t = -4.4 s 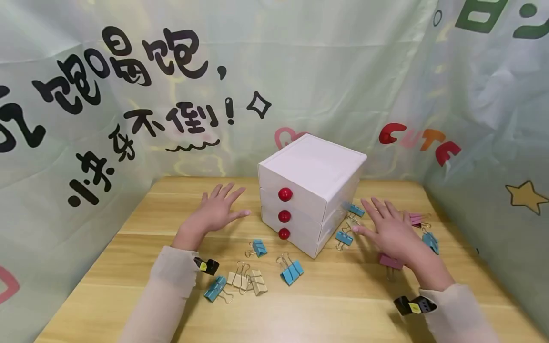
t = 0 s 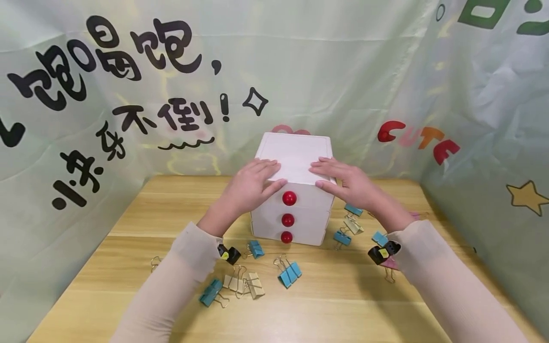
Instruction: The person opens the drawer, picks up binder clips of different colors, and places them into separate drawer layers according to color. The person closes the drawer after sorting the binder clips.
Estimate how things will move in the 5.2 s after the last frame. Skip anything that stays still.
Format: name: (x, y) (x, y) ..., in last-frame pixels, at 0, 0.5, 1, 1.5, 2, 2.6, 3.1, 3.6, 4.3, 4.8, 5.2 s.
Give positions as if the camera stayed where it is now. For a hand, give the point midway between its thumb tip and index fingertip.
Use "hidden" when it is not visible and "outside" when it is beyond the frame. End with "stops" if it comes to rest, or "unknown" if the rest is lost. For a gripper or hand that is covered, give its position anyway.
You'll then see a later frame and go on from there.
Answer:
left hand: (287, 174) (288, 172) (288, 170) (287, 174) (294, 183) (305, 198) (303, 196) (306, 214) (302, 231) (274, 231) (253, 246)
right hand: (318, 177) (315, 170) (310, 167) (310, 167) unknown

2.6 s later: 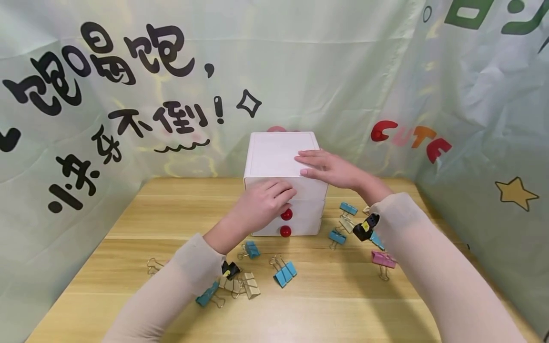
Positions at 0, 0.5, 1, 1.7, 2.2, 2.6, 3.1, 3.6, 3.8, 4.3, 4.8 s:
white drawer with red knob: (293, 191) (292, 192) (289, 198) (288, 203) stops
left hand: (298, 197) (295, 196) (299, 213) (294, 230) (266, 231) (246, 246) (241, 272) (240, 279) stops

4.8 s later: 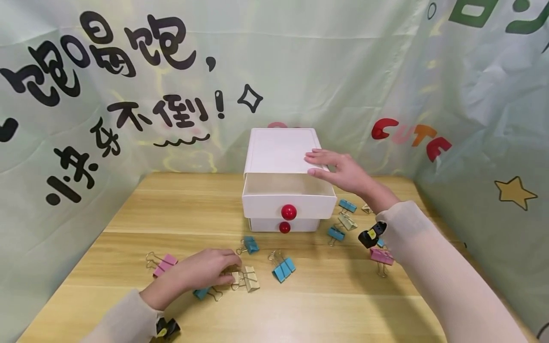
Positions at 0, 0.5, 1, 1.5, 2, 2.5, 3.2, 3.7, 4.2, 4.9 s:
pale yellow binder clip: (232, 278) (226, 277) (224, 273) (220, 271) (225, 255) (230, 230) (246, 193) (256, 183) (269, 183) (267, 189)
left hand: (241, 276) (229, 270) (232, 274) (228, 274) (233, 257) (238, 231) (254, 197) (264, 183) (276, 185) (277, 193)

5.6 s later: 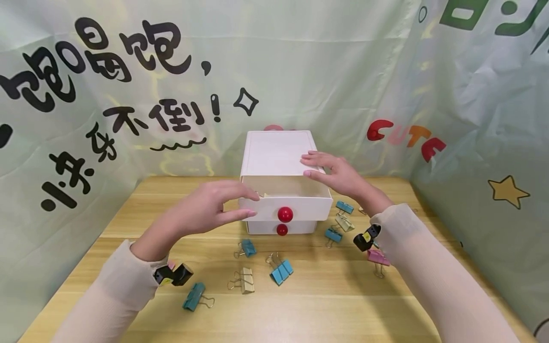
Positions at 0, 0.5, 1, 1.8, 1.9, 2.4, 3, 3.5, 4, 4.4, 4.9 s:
pale yellow binder clip: (247, 280) (247, 280) (247, 280) (248, 283) (248, 283) (249, 286) (253, 281) (258, 271) (264, 252) (265, 229) (268, 201)
left hand: (260, 210) (259, 243) (258, 269) (256, 285) (257, 286) (256, 291) (261, 285) (267, 275) (271, 255) (273, 234) (274, 205)

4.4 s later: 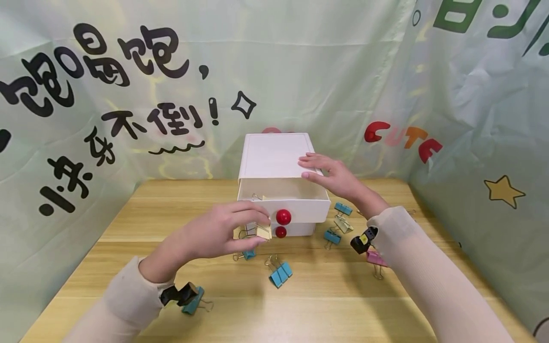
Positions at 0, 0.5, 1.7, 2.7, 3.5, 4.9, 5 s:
pale yellow binder clip: (263, 231) (266, 203) (273, 189) (274, 198) stops
left hand: (271, 236) (272, 206) (279, 193) (262, 191) (227, 191) (239, 169) (242, 164)

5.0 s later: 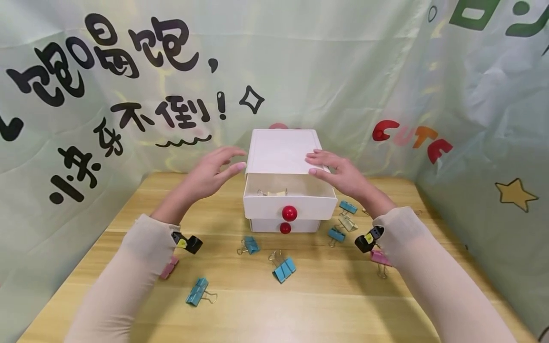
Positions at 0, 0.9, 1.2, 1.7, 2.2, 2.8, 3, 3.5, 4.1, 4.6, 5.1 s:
left hand: (250, 159) (269, 159) stops
right hand: (315, 165) (312, 165) (313, 166) (313, 165) (314, 166) (334, 170) (341, 176) (350, 198) (352, 212) (353, 219) (353, 224)

